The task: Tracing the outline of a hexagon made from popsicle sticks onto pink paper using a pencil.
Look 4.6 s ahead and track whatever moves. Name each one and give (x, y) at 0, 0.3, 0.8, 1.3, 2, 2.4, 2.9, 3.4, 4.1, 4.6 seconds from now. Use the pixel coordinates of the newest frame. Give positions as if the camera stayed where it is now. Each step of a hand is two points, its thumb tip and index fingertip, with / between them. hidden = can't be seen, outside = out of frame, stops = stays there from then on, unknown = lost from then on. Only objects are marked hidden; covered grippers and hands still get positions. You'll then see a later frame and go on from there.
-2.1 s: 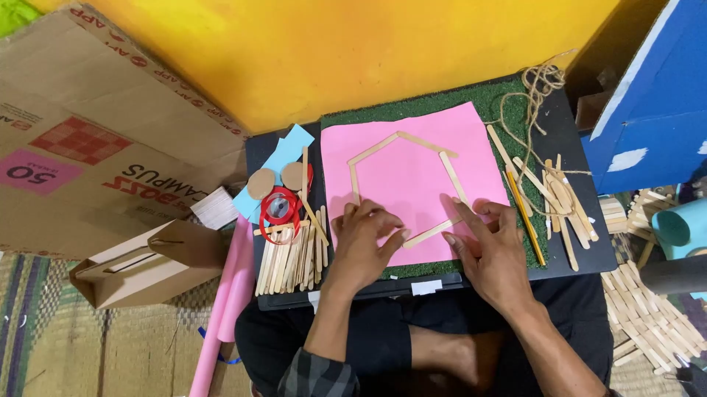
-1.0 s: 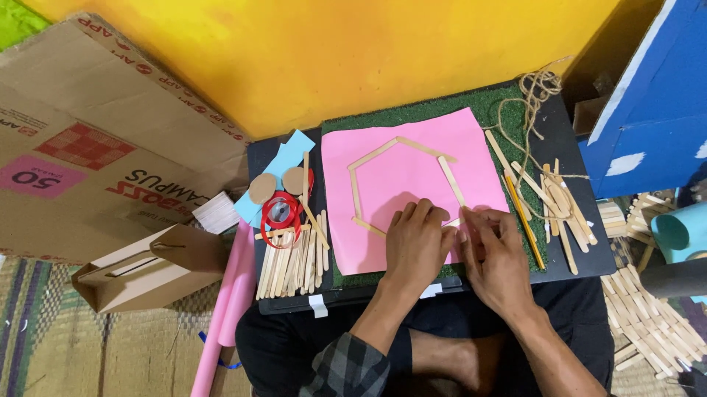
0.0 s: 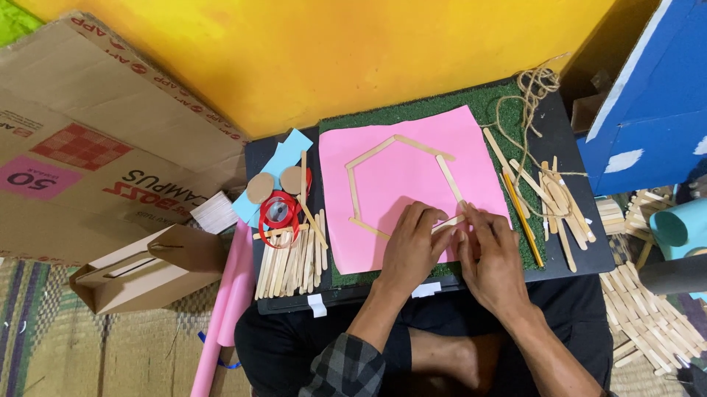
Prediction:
wooden popsicle stick: (423, 148) (423, 148) (423, 148) (423, 148) (423, 148) (417, 143) (420, 141) (444, 148) (443, 148) (427, 146)
left hand: (451, 230)/(444, 221) (451, 230)/(445, 223) (450, 228)/(444, 223) (451, 228)/(445, 222) (434, 194)/(426, 181) (461, 176)/(438, 153) (443, 165)/(445, 151) (443, 159)/(451, 152) (440, 159)/(447, 152) (437, 214)/(456, 177)
right hand: (459, 234)/(464, 204) (462, 233)/(469, 208) (465, 229)/(469, 220) (458, 234)/(455, 222) (455, 235)/(451, 226) (457, 234)/(451, 225) (458, 233)/(454, 225) stops

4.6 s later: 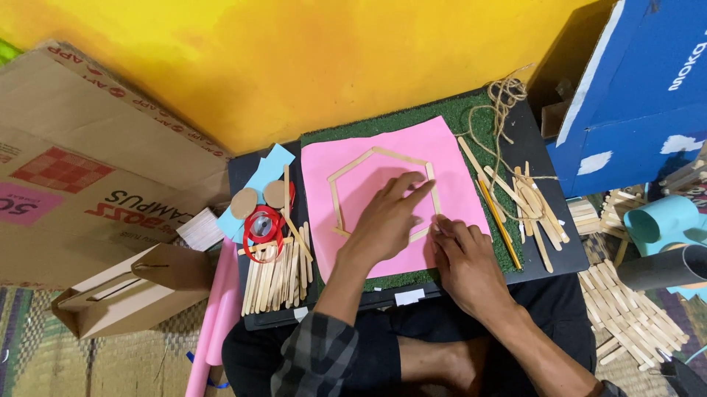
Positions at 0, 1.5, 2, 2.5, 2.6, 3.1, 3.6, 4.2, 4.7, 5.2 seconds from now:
wooden popsicle stick: (345, 234) (345, 237) (357, 242) (359, 243) (361, 243) (354, 236) (352, 236) (351, 234) (352, 236) (363, 243)
left hand: (415, 222)/(431, 185) (384, 258)/(383, 253) (386, 263)/(378, 247) (385, 252)/(345, 223) (390, 258)/(365, 233) (385, 257)/(387, 253) (387, 259)/(384, 248) (388, 256)/(386, 248) (392, 262)/(389, 255) (372, 244)/(376, 235)

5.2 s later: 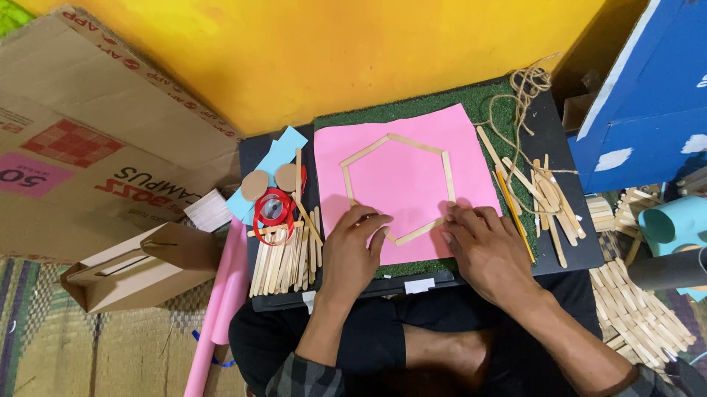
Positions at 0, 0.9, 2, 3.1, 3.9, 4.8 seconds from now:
left hand: (385, 231)/(390, 222) (355, 224)/(356, 202) (351, 222)/(352, 211) (346, 225)/(349, 206) (396, 242)/(396, 239) (398, 240)/(401, 240)

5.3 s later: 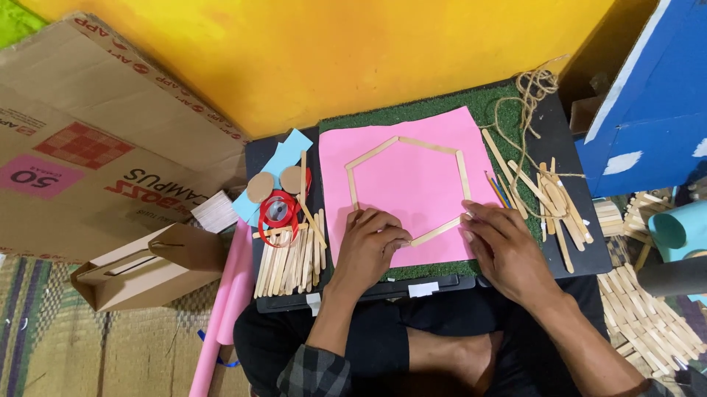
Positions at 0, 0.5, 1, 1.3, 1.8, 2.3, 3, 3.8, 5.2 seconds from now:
pale wooden popsicle stick: (463, 179) (464, 179) (463, 179) (463, 179) (463, 179) (466, 182) (448, 189) stops
wooden popsicle stick: (429, 146) (429, 146) (429, 146) (429, 146) (429, 146) (429, 146) (429, 146) (414, 144) hidden
wooden popsicle stick: (390, 232) (383, 226) (376, 221) stops
wooden popsicle stick: (372, 152) (372, 152) (372, 152) (372, 152) (372, 152) (372, 152) (372, 152) (372, 152) (356, 163)
left hand: (410, 240)/(408, 241) (409, 244)/(409, 241) (422, 260)/(418, 232) (414, 253)/(414, 235) (414, 242)/(405, 235) (421, 239)/(459, 220) (442, 246)/(467, 210) (434, 248)/(461, 223) (436, 249)/(458, 229)
right hand: (463, 232)/(465, 228) (444, 229)/(463, 222) (441, 228)/(462, 223) (441, 228)/(460, 223) (442, 229)/(462, 225) (505, 249)/(467, 230) (502, 252)/(504, 211) (421, 139)/(413, 129) (375, 166)/(359, 158)

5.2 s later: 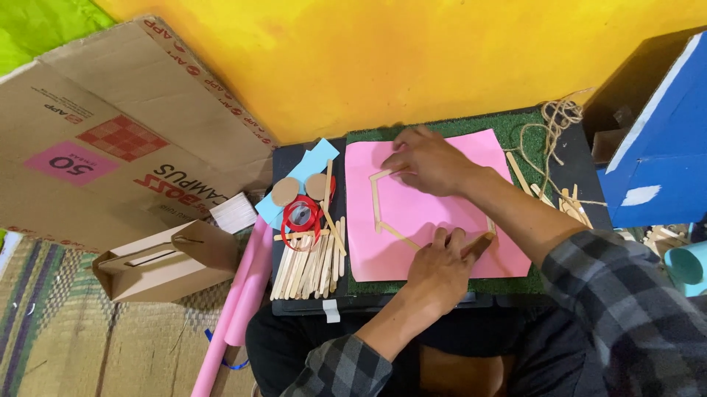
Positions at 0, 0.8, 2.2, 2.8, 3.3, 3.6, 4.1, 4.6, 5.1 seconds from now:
pale wooden popsicle stick: (489, 219) (489, 219) (489, 219) (489, 219) (489, 219) (489, 219) (489, 219) (489, 199) (494, 200)
wooden popsicle stick: hidden hidden (438, 158) (437, 158) (441, 157) (441, 159) (455, 163) stops
wooden popsicle stick: (384, 173) hidden (396, 164) stops
right hand: (403, 177)/(387, 169) (386, 177)/(374, 181) (440, 161)/(430, 148) (437, 163)/(426, 147) (442, 164)/(431, 147) (443, 164)/(433, 151) (449, 162)/(449, 144) (481, 206)/(496, 187) (484, 212)/(505, 196)

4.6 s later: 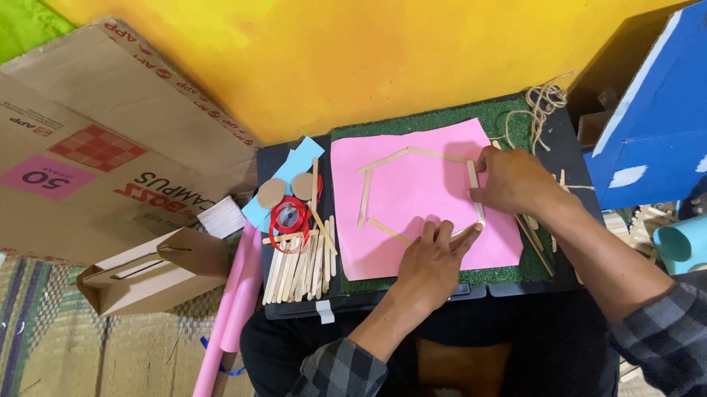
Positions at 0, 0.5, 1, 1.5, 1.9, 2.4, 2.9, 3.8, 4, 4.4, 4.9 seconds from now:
wooden popsicle stick: (365, 198) (365, 198) (365, 198) (365, 198) (365, 198) (365, 198) (365, 198) (365, 198) (365, 198) (363, 212) (366, 216)
wooden popsicle stick: (383, 160) (383, 160) (383, 160) (383, 160) (383, 160) (383, 160) (383, 160) (383, 160) (366, 168) (396, 156) (396, 156)
right hand: (469, 197)/(483, 176) (472, 203)/(493, 185) (494, 237)/(502, 217) (489, 234)/(505, 222) (490, 232)/(504, 222) (491, 232)/(503, 221) (494, 208)/(499, 192) (415, 149)/(406, 142) (389, 175)/(374, 173) (366, 188)/(358, 194) (363, 187)/(356, 194)

